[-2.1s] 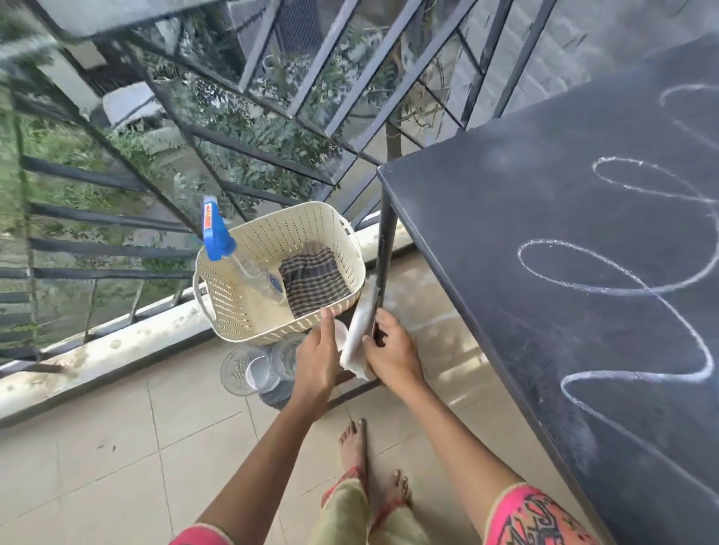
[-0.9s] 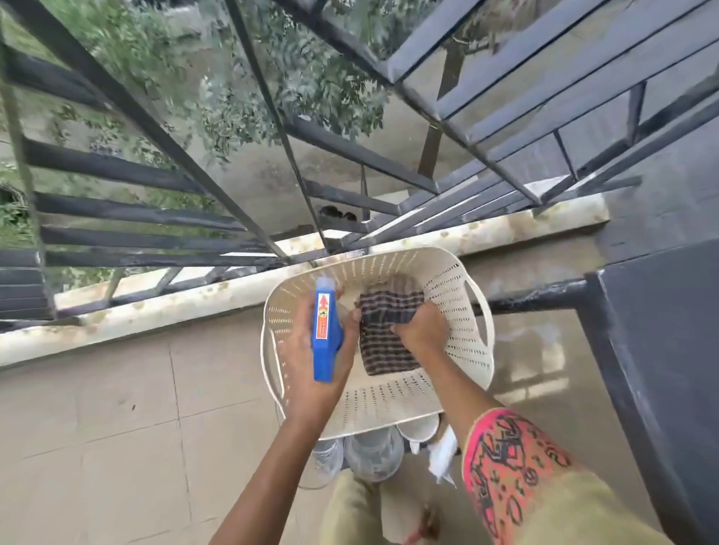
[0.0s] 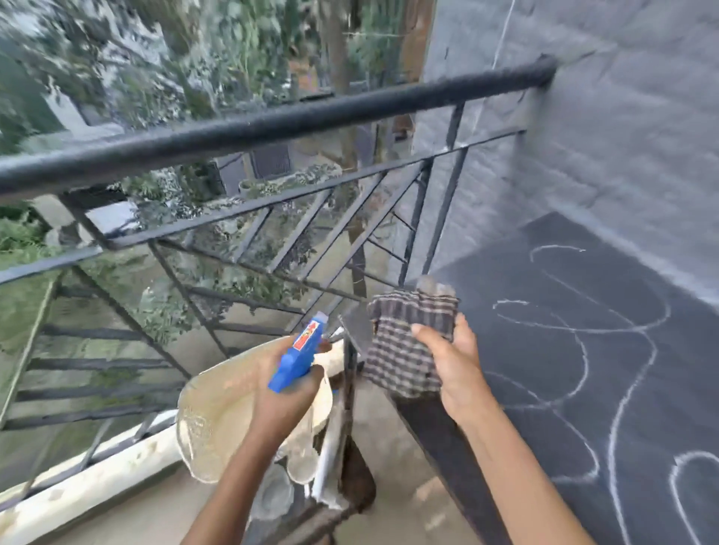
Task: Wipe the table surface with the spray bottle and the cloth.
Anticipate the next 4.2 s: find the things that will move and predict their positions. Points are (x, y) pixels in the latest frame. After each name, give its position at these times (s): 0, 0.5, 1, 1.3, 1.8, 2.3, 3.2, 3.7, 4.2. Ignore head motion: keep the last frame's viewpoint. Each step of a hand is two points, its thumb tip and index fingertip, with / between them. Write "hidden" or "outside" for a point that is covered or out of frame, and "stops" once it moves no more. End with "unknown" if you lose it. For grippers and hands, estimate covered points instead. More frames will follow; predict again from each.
spray bottle with blue head: (299, 365) (372, 493) (426, 447) (463, 429) (504, 353) (376, 281) (307, 244) (354, 241) (397, 238)
checkered cloth: (410, 340) (673, 368) outside outside outside (518, 341) (447, 322) (484, 345) (510, 354)
left hand: (321, 369)/(332, 356) (391, 441)/(389, 437) (469, 374)/(457, 376) (497, 368)/(497, 368) (565, 307)/(565, 307) (419, 264)/(428, 254) (327, 241)/(341, 220) unknown
right hand: (416, 326)/(434, 305) (664, 344)/(697, 326) outside outside outside (511, 352)/(533, 323) (402, 323)/(417, 295) (446, 338)/(453, 317) (477, 360)/(478, 328)

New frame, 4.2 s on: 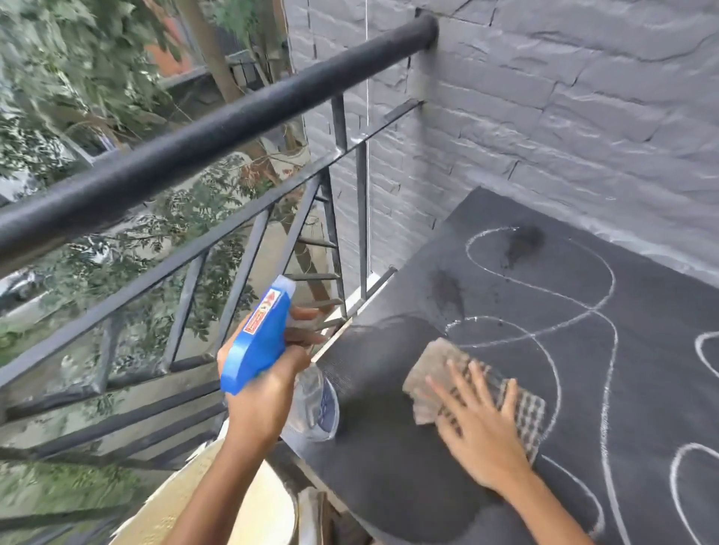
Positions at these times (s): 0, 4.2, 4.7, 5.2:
spray bottle with blue head: (286, 365) hidden hidden (487, 189)
checkered cloth: (474, 399) (512, 235) (508, 211) (490, 209)
right hand: (440, 415)/(432, 373) (481, 241)/(474, 220) (476, 210)/(477, 194) (461, 212)/(462, 193)

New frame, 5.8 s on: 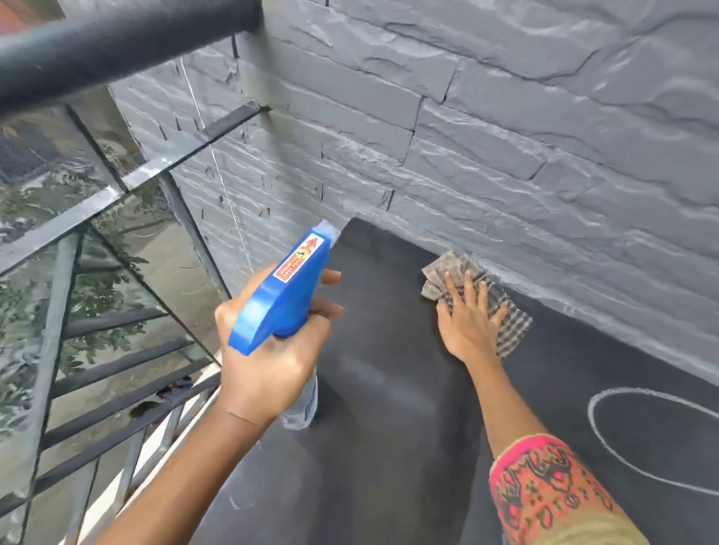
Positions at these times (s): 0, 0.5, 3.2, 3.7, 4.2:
checkered cloth: (476, 303) (395, 278) outside outside outside
right hand: (439, 300)/(447, 273) (363, 287)/(359, 259) outside outside outside

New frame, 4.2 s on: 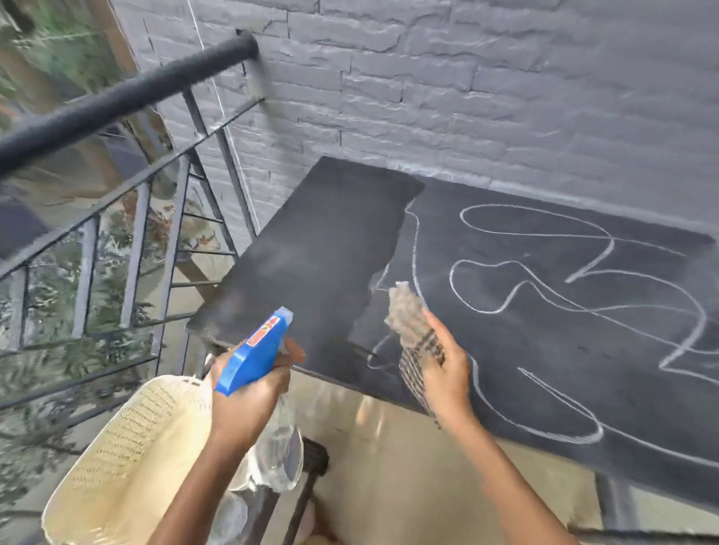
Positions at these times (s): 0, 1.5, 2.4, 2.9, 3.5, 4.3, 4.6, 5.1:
spray bottle with blue head: (267, 399) (347, 304) (373, 203) (387, 148) (383, 144) stops
checkered cloth: (415, 343) (580, 259) (504, 223) (428, 234) (409, 180) (436, 226) (439, 194) (417, 183)
left hand: (290, 376)/(300, 364) (367, 267)/(360, 260) (392, 173)/(393, 177) (392, 138)/(401, 128) (393, 135)/(391, 137) (392, 135)/(400, 124) (393, 135)/(400, 123) (394, 133)/(394, 134)
right hand: (423, 356)/(422, 309) (588, 247)/(610, 208) (509, 215)/(519, 189) (404, 235)/(413, 215) (383, 183)/(378, 170) (423, 239)/(415, 219) (426, 199)/(426, 179) (409, 187)/(405, 172)

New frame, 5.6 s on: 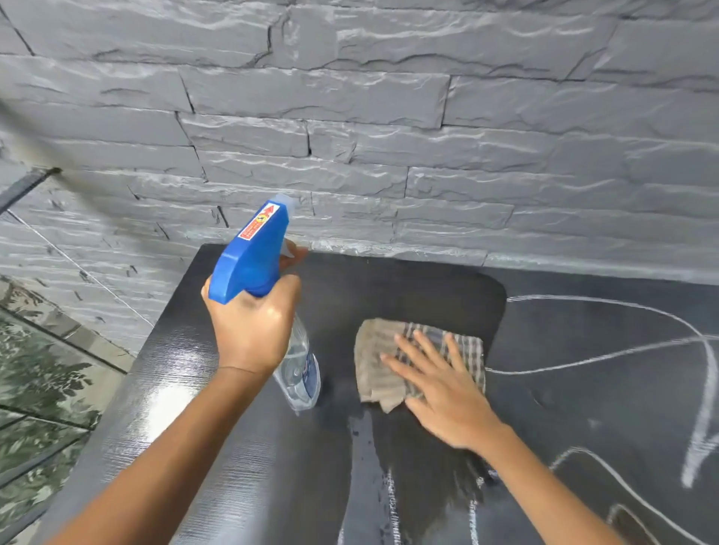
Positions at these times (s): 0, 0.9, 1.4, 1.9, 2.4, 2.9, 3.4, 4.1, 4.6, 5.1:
spray bottle with blue head: (279, 303) (278, 309) (133, 459) (188, 530) outside outside outside outside hidden hidden
checkered cloth: (419, 363) (422, 441) (315, 397) (434, 389) (457, 433) outside outside outside outside outside
left hand: (289, 279)/(295, 267) (287, 280)/(299, 257) (171, 438)/(190, 385) (215, 513)/(231, 439) (218, 529)/(249, 470) outside outside outside unknown
right hand: (405, 387)/(384, 347) (415, 477)/(381, 424) (281, 439)/(262, 401) (395, 405)/(389, 362) (421, 449)/(414, 401) outside outside outside outside outside

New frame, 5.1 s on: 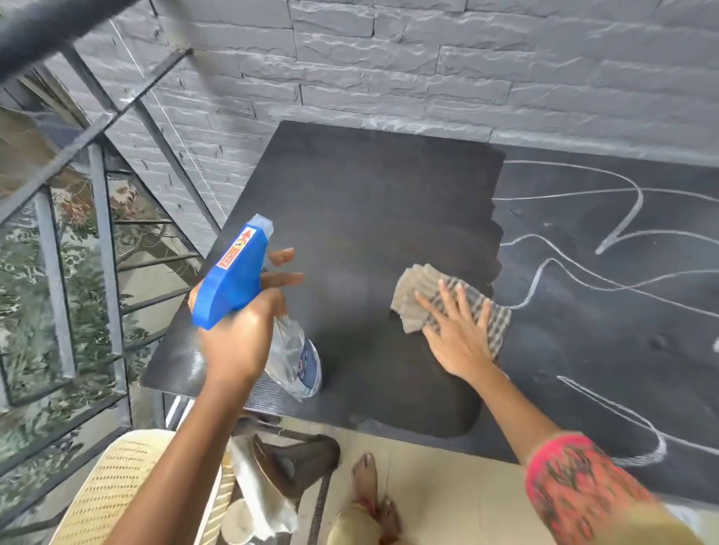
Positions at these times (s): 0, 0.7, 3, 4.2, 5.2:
spray bottle with blue head: (267, 309) (279, 313) (340, 392) (447, 418) (487, 231)
checkered cloth: (452, 309) (441, 347) (434, 414) outside outside
left hand: (276, 297)/(295, 271) (290, 291)/(303, 265) (353, 377)/(379, 365) (508, 358)/(504, 351) (516, 184)/(511, 185)
right hand: (422, 323)/(417, 289) (413, 366)/(405, 328) (435, 435)/(394, 403) outside outside

